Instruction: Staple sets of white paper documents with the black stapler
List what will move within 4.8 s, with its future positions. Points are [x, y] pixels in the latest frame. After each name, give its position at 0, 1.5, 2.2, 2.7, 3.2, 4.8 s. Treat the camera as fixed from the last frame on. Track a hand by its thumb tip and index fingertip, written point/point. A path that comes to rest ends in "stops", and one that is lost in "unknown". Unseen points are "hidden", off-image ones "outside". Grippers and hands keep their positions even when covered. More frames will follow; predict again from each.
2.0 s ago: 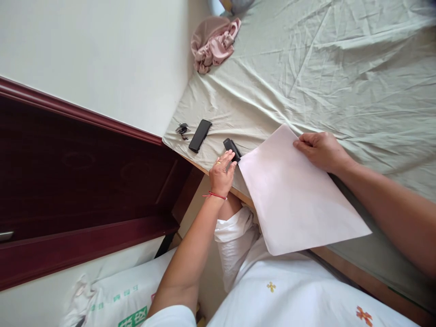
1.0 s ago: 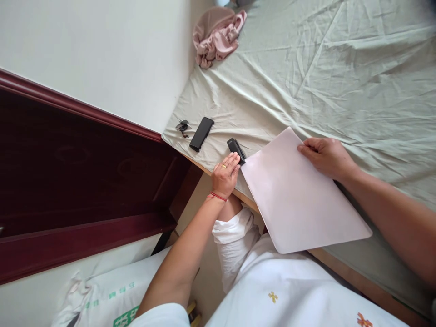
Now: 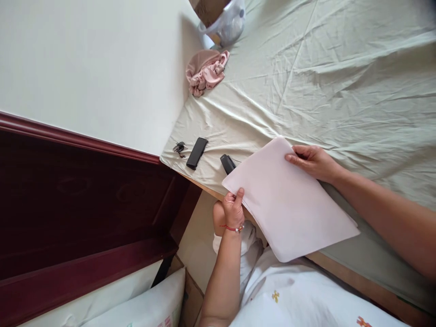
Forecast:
left hand: [243, 188]/[243, 188] [235, 189]/[236, 187] [231, 188]/[237, 189] stops
right hand: [284, 159]/[292, 165] [285, 162]/[283, 157] [285, 161]/[283, 160] [285, 160]/[289, 160] unknown

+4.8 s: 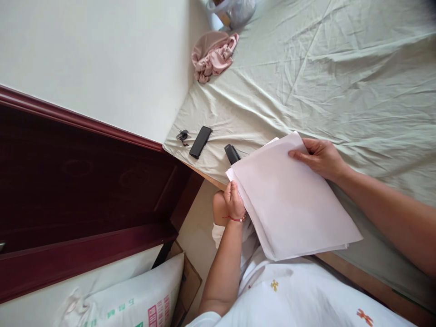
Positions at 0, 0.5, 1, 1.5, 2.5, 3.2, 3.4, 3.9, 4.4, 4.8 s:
right hand: [288, 155]/[295, 158] [288, 154]/[308, 158] unknown

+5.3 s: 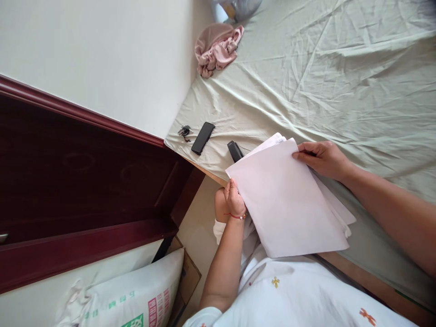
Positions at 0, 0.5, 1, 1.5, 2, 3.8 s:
stack of white paper sheets: [286, 197] [286, 197] [287, 198] [285, 195] [278, 188] [275, 186]
left hand: [230, 177]/[236, 177] [231, 178]/[237, 178] [231, 178]/[237, 177] [231, 177]/[237, 177] [224, 180]/[226, 177] [224, 173]/[223, 178]
right hand: [293, 156]/[293, 159] [292, 156]/[292, 159] [292, 156]/[292, 160] [293, 155]/[291, 144] [288, 165]/[293, 165] [298, 158]/[303, 172]

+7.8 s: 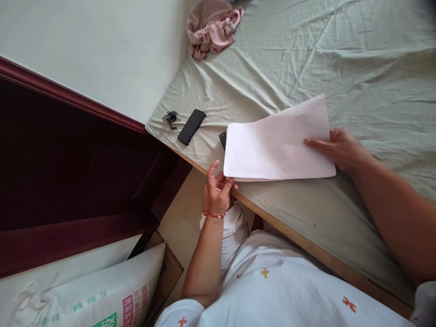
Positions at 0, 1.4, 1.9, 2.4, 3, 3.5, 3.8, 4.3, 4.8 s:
stack of white paper sheets: [281, 147] [274, 144] [274, 160] [277, 147] [280, 146] [280, 141] [275, 152] [278, 147] [277, 162]
left hand: [234, 178]/[217, 161] [230, 170]/[221, 163] [233, 169]/[226, 156] [221, 167]/[220, 160] [231, 172]/[228, 167] [230, 174]/[223, 169] [230, 176]/[221, 163] [234, 174]/[232, 167] [237, 181]/[238, 178]
right hand: [301, 140]/[306, 147] [310, 146]/[311, 143] [305, 159]/[301, 145] [303, 152]/[306, 141] [304, 157]/[304, 143] [307, 157]/[308, 135] [303, 160]/[306, 145] [301, 157]/[301, 139] unknown

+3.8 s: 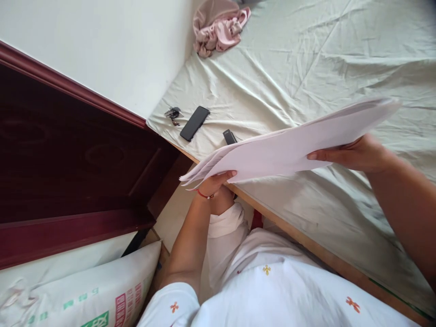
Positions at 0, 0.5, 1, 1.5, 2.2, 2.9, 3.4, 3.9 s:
stack of white paper sheets: [281, 151] [284, 146] [282, 161] [300, 180] [299, 177] [298, 179] [297, 181] [296, 183]
left hand: [234, 174]/[225, 160] [239, 171]/[236, 165] [242, 178]/[242, 176] [242, 160]/[245, 167] [248, 163]/[248, 166] [248, 167]/[243, 167] [249, 168]/[245, 171] [245, 166]/[240, 159]

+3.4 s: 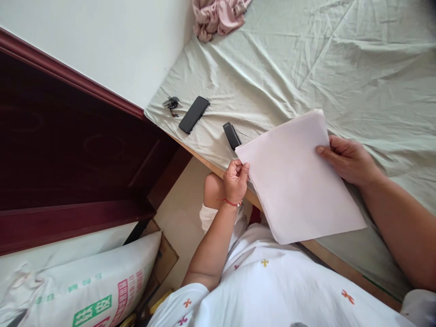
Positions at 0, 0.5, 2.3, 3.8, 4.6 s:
stack of white paper sheets: [298, 179] [297, 180] [311, 197] [301, 182] [305, 184]
left hand: [249, 163]/[244, 166] [244, 161]/[240, 154] [248, 154]/[243, 158] [238, 146]/[238, 137] [233, 150]/[229, 139]

